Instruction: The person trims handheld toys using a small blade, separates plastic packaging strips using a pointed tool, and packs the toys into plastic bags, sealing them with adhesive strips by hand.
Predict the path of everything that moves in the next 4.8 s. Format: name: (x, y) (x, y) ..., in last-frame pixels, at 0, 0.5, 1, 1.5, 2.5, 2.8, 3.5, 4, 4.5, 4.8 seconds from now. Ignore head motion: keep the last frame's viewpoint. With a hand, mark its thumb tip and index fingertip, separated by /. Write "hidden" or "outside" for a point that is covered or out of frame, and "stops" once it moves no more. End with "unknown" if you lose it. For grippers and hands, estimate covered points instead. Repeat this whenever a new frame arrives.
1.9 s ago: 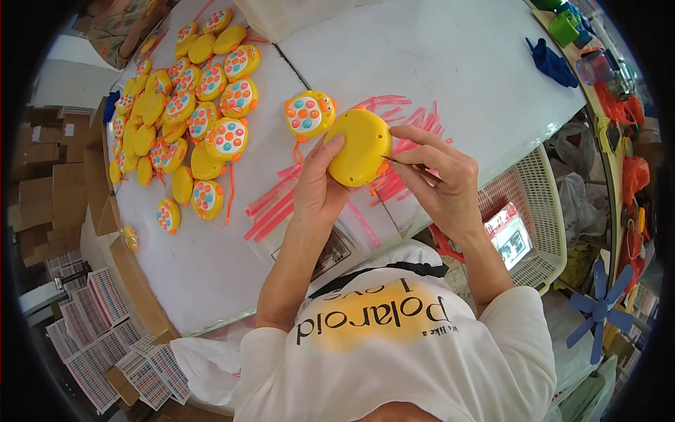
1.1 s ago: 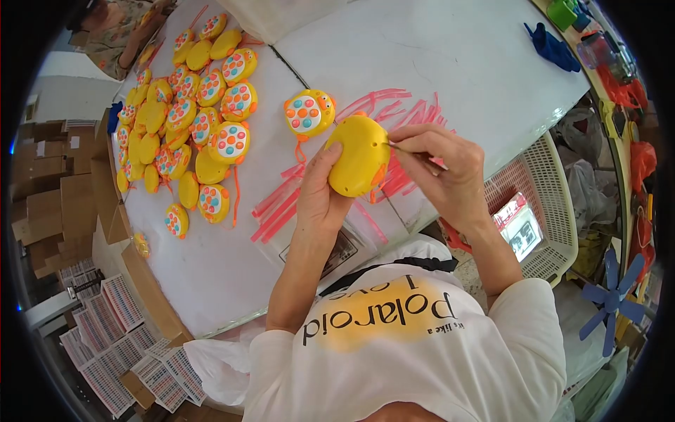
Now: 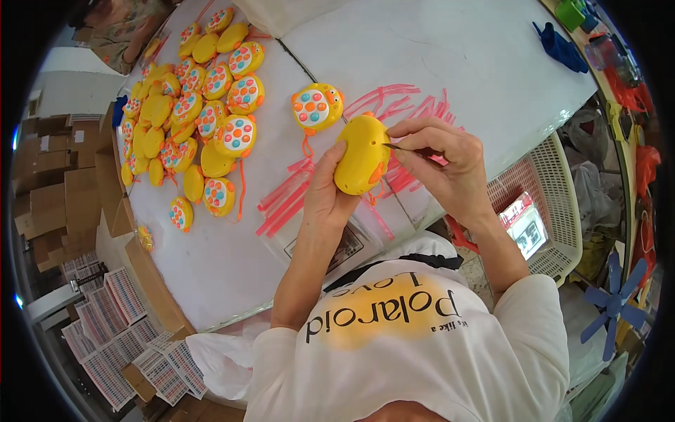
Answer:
yellow-handled craft knife: (417, 152) (414, 156) (412, 155) (408, 159) (405, 160) (409, 149) (408, 159) (399, 161) stops
left hand: (336, 140)/(354, 127) (337, 140)/(355, 132) (337, 143)/(355, 134) (334, 144)/(353, 134) (330, 136)/(344, 126) (333, 142)/(344, 127) (376, 175)/(352, 144) (367, 163)/(343, 134) stops
right hand: (403, 156)/(401, 151) (401, 158)/(401, 153) (398, 156)/(398, 151) (398, 161)/(395, 157) (394, 161)/(393, 158) (396, 156)/(395, 153) (394, 161)/(393, 155) (381, 163)/(387, 155) stops

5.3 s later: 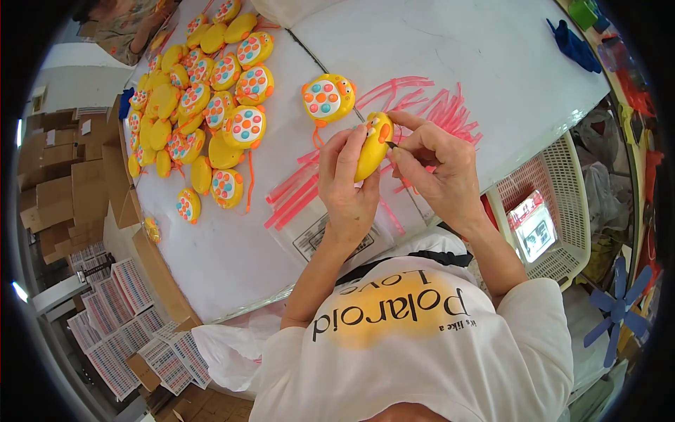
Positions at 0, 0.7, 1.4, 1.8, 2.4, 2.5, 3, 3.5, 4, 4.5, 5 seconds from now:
yellow duck pop toy: (372, 146) (348, 139) (303, 165) (295, 191) (308, 208) (305, 196) (309, 222) (329, 253) (334, 250) (343, 245) (344, 242)
yellow-handled craft knife: (416, 154) (494, 72) (495, 92) stops
clear printed plastic bag: (331, 226) (331, 226) (331, 226) (331, 226) (335, 235) (331, 238) (329, 244) (329, 247) (334, 243) (341, 236) (342, 240)
left hand: (372, 160)/(363, 125) (313, 130)/(328, 120) (323, 231)/(308, 218) (325, 236)/(317, 224) (327, 230)/(324, 222) (330, 236)/(325, 229) (287, 231)/(291, 228) (298, 229)/(309, 222) (297, 229)/(303, 226) (299, 229)/(303, 226) (298, 232)/(302, 233)
right hand: (398, 155)/(402, 155) (486, 67)/(489, 64) (302, 175)/(291, 139) (292, 192)/(275, 165) (315, 213)/(302, 180) (316, 207)/(307, 176) (319, 216)/(307, 193) (299, 227)/(293, 221) (328, 177)/(327, 174) (361, 162)/(358, 154) (365, 195)/(359, 198)

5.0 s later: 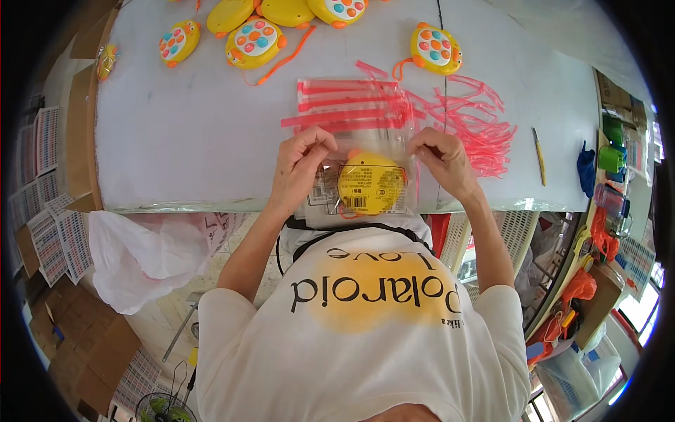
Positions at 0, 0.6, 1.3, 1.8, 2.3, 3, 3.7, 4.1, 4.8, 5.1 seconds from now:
yellow duck pop toy: (371, 184) (95, 107) (84, 103) stops
yellow duck pop toy: (436, 50) (428, 48) (389, 92) (386, 105) (372, 133) (369, 190) (371, 183) (374, 182) (372, 188) (335, 168)
clear printed plastic bag: (366, 179) (95, 109) (85, 105) stops
clear printed plastic bag: hidden (334, 165) (334, 165) (341, 168) (344, 170) (353, 181) (361, 171) (365, 171) (363, 177) (327, 164)
left hand: (324, 143)/(330, 147) (104, 157)/(93, 153) (349, 159)/(353, 146) (354, 164)/(359, 151) (323, 131)/(323, 129) (343, 140)/(356, 138) (327, 138)/(334, 137) (329, 143)/(334, 138) (327, 154)/(325, 160) (272, 153)/(261, 157)
right hand: (420, 152)/(415, 151) (436, 56)/(425, 24) (401, 88)/(403, 61) (407, 117)/(399, 86) (393, 137)/(390, 102) (353, 137)/(348, 124) (469, 107)/(470, 105) (440, 121)/(438, 113) (416, 94)/(410, 86) (393, 67)/(401, 61)

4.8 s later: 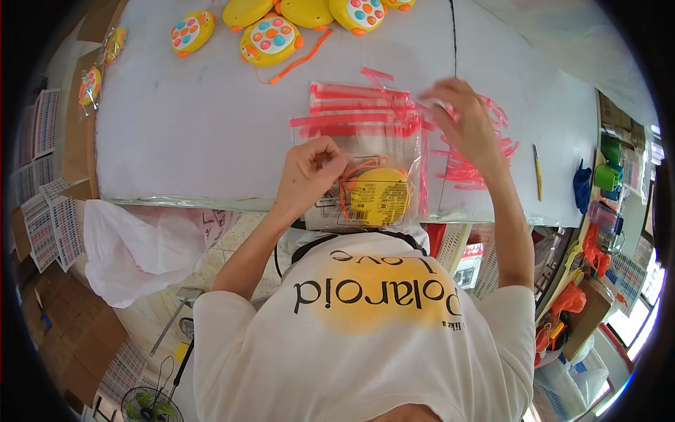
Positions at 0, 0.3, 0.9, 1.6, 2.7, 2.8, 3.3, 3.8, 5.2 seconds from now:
yellow duck pop toy: (378, 195) (346, 174) hidden hidden hidden hidden hidden hidden hidden
yellow duck pop toy: (358, 12) (358, 12) (352, 0) (377, 52) (374, 145) (376, 147) (367, 190) (367, 192) (372, 184)
clear printed plastic bag: (373, 185) (343, 171) hidden hidden hidden hidden hidden hidden hidden
clear printed plastic bag: hidden hidden (345, 171) (345, 171) (345, 171) (352, 181) (361, 174) (363, 181) (367, 179)
left hand: (337, 159)/(335, 165) (286, 154)/(275, 158) (350, 163)/(354, 138) (353, 164)/(361, 138) (364, 179)/(356, 164) (338, 152)/(326, 139) (344, 131)/(350, 127) (351, 139)/(359, 129) (326, 146)/(333, 146)
right hand: (429, 107)/(423, 99) (406, 78)/(414, 72) (354, 21)/outside (383, 64)/(382, 31) (392, 154)/(391, 111) (395, 155)/(393, 112) (389, 160)/(388, 153) (366, 132)/(364, 121) (412, 153)/(412, 152)

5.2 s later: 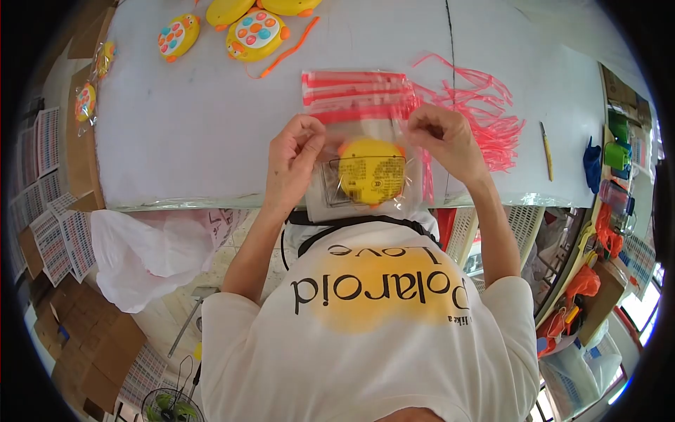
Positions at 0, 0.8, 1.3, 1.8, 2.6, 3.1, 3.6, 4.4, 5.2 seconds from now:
yellow duck pop toy: (371, 171) (264, 117) (296, 136) (74, 129) hidden hidden hidden hidden hidden
clear printed plastic bag: (366, 167) (264, 115) (292, 131) (75, 129) hidden hidden hidden hidden hidden
left hand: (320, 136)/(327, 135) (198, 133)/(185, 138) (215, 137)/(198, 138) (54, 169)/(53, 167) (411, 131)/(424, 99) (450, 131)/(457, 126) (451, 64)/(445, 58) (458, 65)/(467, 53) (471, 70)/(469, 56)
right hand: (412, 136)/(411, 135) (456, 99)/(452, 79) (409, 138)/(409, 134) (449, 165)/(453, 162) (450, 164)/(454, 153) (480, 140)/(472, 133) (493, 68)/(492, 64) (525, 90)/(531, 78) (554, 146)/(554, 144)

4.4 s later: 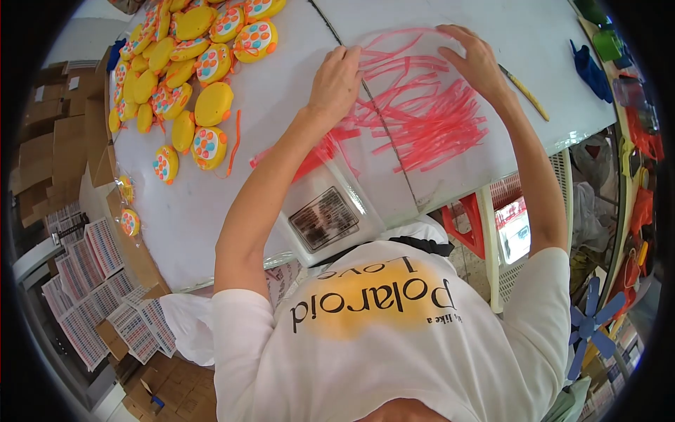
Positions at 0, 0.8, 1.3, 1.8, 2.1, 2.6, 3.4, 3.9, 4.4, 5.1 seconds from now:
yellow-handled craft knife: (525, 93) (523, 78) (431, 85) (449, 98) (484, 58) (416, 65) (449, 144) (454, 81) (457, 99) (464, 101)
pile of pink plastic strips: (427, 118) (427, 118) (422, 122) (429, 122) (429, 122) (428, 122) (422, 126) (431, 123) (441, 125) (435, 130)
left hand: (359, 75)/(360, 56) (362, 76)/(358, 61) (352, 88)/(351, 75) (350, 84)/(348, 83) (399, 70)/(393, 61) (373, 95)/(376, 76) (326, 137)/(331, 131) (392, 82)/(388, 75) (407, 129)/(407, 105) (392, 123)/(389, 120)
right hand: (443, 45)/(442, 28) (518, 82)/(520, 78) (453, 93)/(429, 78) (470, 113)/(459, 95) (498, 71)/(490, 57) (446, 71)/(424, 60) (468, 156)/(454, 138) (477, 98)/(463, 81) (479, 110)/(464, 98) (479, 114)/(465, 98)

